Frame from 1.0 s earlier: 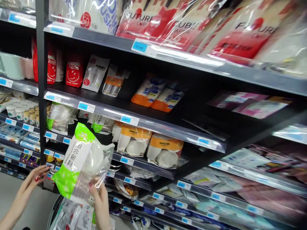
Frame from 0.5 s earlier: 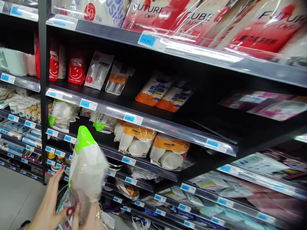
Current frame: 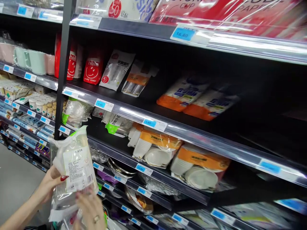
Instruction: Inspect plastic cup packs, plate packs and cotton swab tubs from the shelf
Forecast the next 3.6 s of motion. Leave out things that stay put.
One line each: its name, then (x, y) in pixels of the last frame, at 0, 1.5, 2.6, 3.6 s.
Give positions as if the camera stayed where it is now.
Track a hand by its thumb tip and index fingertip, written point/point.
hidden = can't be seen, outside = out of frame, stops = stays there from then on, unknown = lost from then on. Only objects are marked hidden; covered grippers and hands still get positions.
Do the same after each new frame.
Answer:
green and white disposable tableware pack: (73, 174) (75, 173) (95, 163) (95, 166)
left hand: (66, 173)/(67, 160) (64, 147)/(68, 147) (88, 118)/(90, 120) unknown
right hand: (77, 207)/(73, 192) (98, 156)/(95, 162) (103, 174)/(103, 163) (91, 188)/(107, 182)

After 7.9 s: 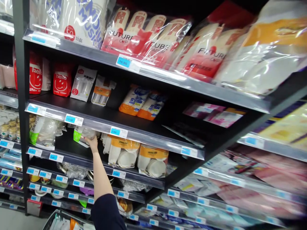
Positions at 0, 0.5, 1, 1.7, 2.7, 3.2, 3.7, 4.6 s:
green and white disposable tableware pack: (85, 135) (76, 173) outside outside outside (69, 220) outside (64, 215)
right hand: (87, 135)/(89, 135) (83, 183)/(82, 178) outside/(85, 211) outside/(78, 228) outside/(89, 226) outside/(38, 223) (87, 210)/(86, 191) outside/(79, 211)

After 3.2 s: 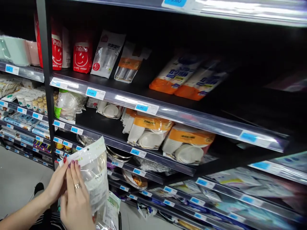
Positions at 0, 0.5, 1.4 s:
green and white disposable tableware pack: (90, 176) (83, 188) (86, 172)
left hand: (69, 156)/(74, 158) (67, 152)/(75, 155) (72, 128)/(82, 133)
right hand: (70, 190)/(68, 167) (106, 170)/(106, 158) (102, 190)/(99, 171)

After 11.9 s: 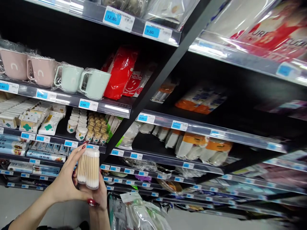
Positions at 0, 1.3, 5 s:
clear tub of cotton swabs: (89, 168) (80, 173) hidden
left hand: (91, 192)/(85, 148) (81, 179)/(83, 156) (74, 133)/(80, 123)

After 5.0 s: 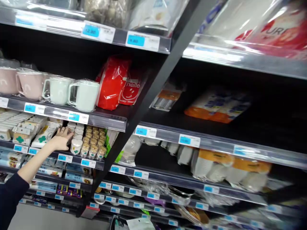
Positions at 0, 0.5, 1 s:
clear tub of cotton swabs: (76, 146) (76, 145) (66, 167)
left hand: (66, 145)/(73, 134) (78, 148)/(76, 140) (63, 162)/(64, 157)

